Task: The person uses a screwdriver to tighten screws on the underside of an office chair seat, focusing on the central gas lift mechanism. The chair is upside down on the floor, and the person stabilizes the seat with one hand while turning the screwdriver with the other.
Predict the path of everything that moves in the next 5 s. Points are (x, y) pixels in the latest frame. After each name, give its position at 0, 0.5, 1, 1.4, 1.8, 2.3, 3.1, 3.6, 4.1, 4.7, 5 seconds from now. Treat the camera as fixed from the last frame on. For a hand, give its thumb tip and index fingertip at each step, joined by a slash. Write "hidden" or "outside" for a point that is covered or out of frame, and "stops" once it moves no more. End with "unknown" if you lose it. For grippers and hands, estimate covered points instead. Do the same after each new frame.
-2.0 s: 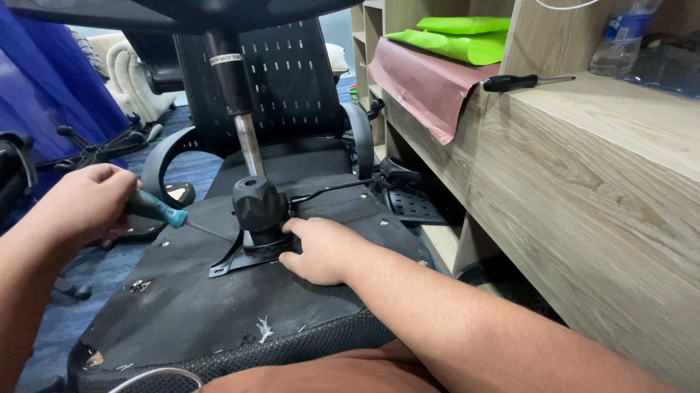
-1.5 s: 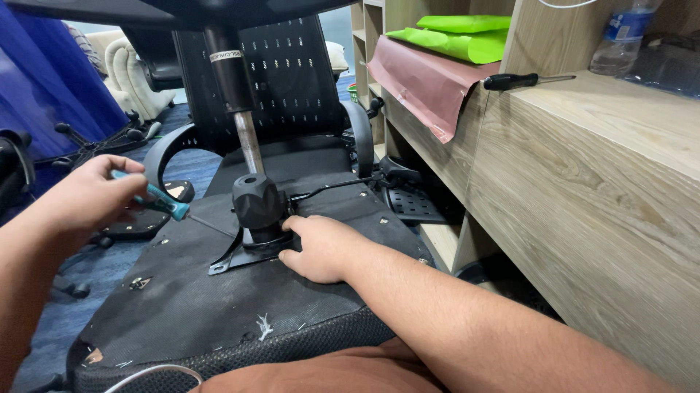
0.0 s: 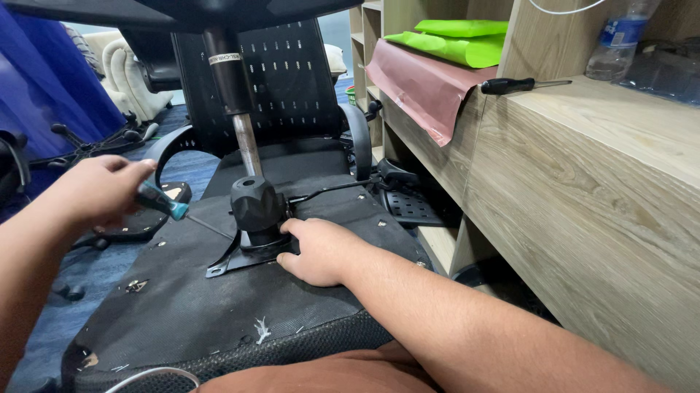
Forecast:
left hand: (147, 169)/(136, 189) (145, 174)/(130, 198) (149, 166)/(146, 183) (145, 165)/(144, 181) (146, 169)/(136, 183) (151, 165)/(160, 173) (154, 170)/(130, 188) (150, 158)/(154, 166) (141, 160)/(149, 173) (150, 165)/(140, 178) (144, 156)/(148, 178)

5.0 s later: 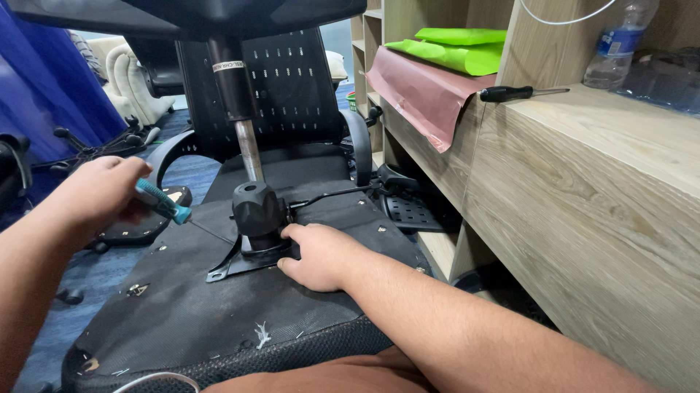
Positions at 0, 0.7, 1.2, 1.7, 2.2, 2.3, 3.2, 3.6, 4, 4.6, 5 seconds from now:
teal-handled screwdriver: (172, 210) (172, 209) (177, 206) (178, 206) (181, 204) (180, 205) (189, 193) (189, 195) (200, 191) (212, 184) (214, 183)
left hand: (145, 164)/(148, 186) (144, 170)/(150, 183) (155, 165)/(161, 171) (156, 161)/(166, 160) (169, 171)/(151, 170) (161, 168)/(153, 180) (178, 157)/(171, 157) (183, 162)/(166, 165) (196, 157)/(178, 158) (213, 146)/(202, 151) (211, 146)/(206, 143)

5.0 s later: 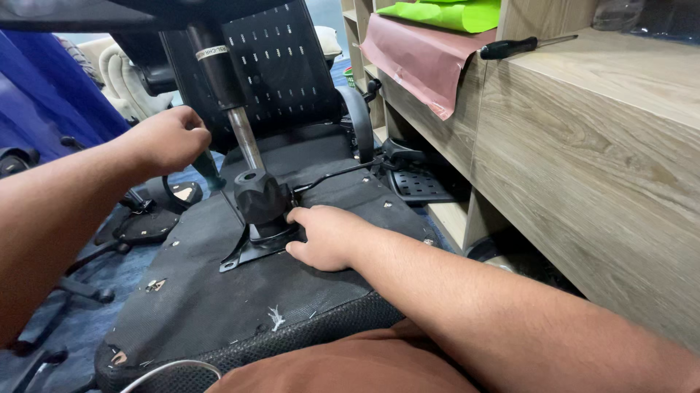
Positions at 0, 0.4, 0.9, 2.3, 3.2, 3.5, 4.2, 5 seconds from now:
teal-handled screwdriver: (211, 175) (219, 170) (215, 172) (172, 208) (175, 205) (173, 207) (175, 201) (184, 190)
left hand: (202, 138)/(198, 134) (224, 123)/(210, 123) (211, 125)/(201, 122) (131, 177)/(150, 181) (148, 173)/(155, 186) (147, 181)/(153, 197) (152, 163)/(145, 189) (154, 153)/(162, 160)

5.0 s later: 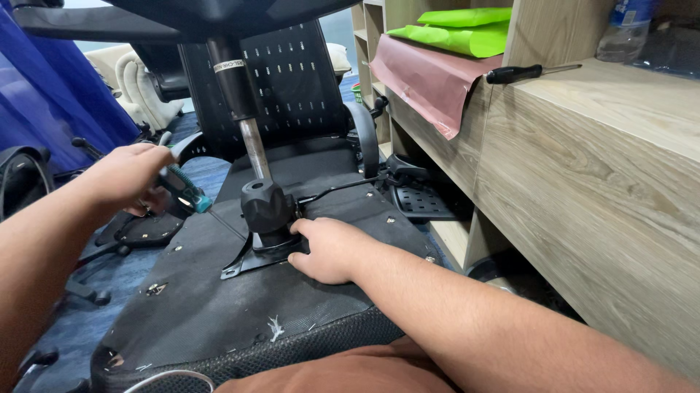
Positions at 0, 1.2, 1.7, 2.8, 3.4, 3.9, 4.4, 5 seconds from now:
teal-handled screwdriver: (194, 198) (184, 209) (186, 207) (200, 194) (201, 194) (198, 195) (209, 187) (303, 170)
left hand: (168, 160)/(174, 167) (165, 184)/(160, 184) (167, 179)/(169, 190) (189, 152)/(181, 163) (182, 150)/(180, 165) (184, 155)/(183, 157) (200, 154)/(181, 159) (316, 193)/(297, 142)
right hand: (294, 261)/(295, 228) (293, 260)/(296, 227) (294, 261)/(296, 227) (293, 261)/(295, 227) (294, 260)/(296, 227) (293, 261)/(295, 227) (294, 260)/(296, 226) (282, 193)/(304, 135)

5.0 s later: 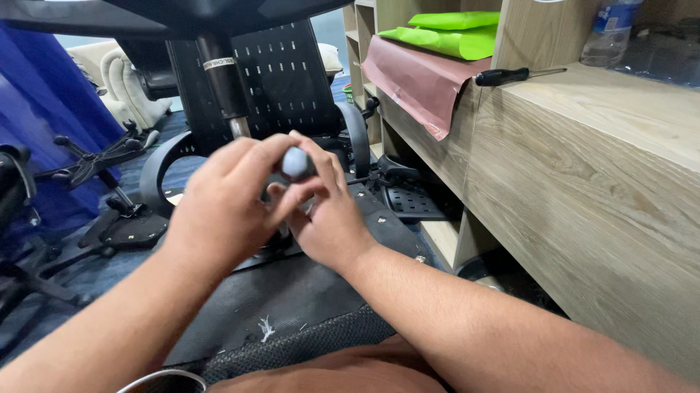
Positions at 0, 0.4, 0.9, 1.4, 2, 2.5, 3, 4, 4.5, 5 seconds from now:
teal-handled screwdriver: (296, 170) (342, 160) (346, 170) (358, 172) (356, 179) (350, 178) (349, 178) (353, 189) stops
left hand: (309, 193)/(291, 142) (292, 204)/(264, 159) (284, 228)/(263, 200) (280, 237)/(253, 196) (273, 240)/(249, 197) (284, 226)/(244, 175) (312, 233)/(314, 197) (335, 240)/(324, 206) stops
right hand: (274, 193)/(298, 135) (318, 163)/(344, 144) (321, 164)/(350, 150) (340, 165)/(371, 151) (359, 154)/(367, 158) (346, 156)/(380, 132) (355, 150)/(395, 125) (363, 151)/(383, 154) (366, 161)/(383, 152) (372, 155)/(387, 135)

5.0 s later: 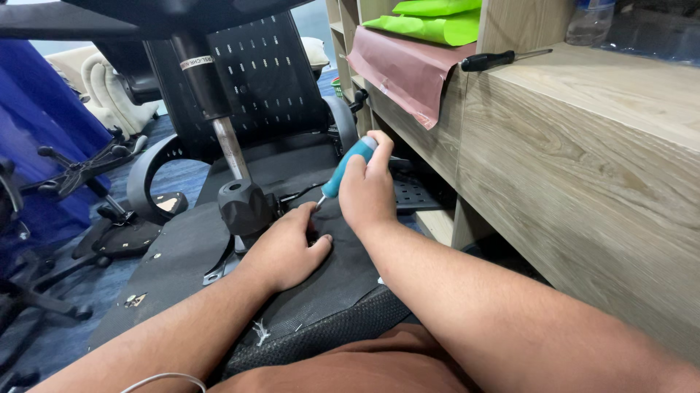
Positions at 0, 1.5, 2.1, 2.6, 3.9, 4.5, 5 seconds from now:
right hand: (356, 148)/(370, 127) (355, 153)/(374, 139) (339, 163)/(368, 140) (365, 155)/(371, 141) (358, 160)/(371, 133) (353, 154)/(374, 146) (346, 163)/(373, 148)

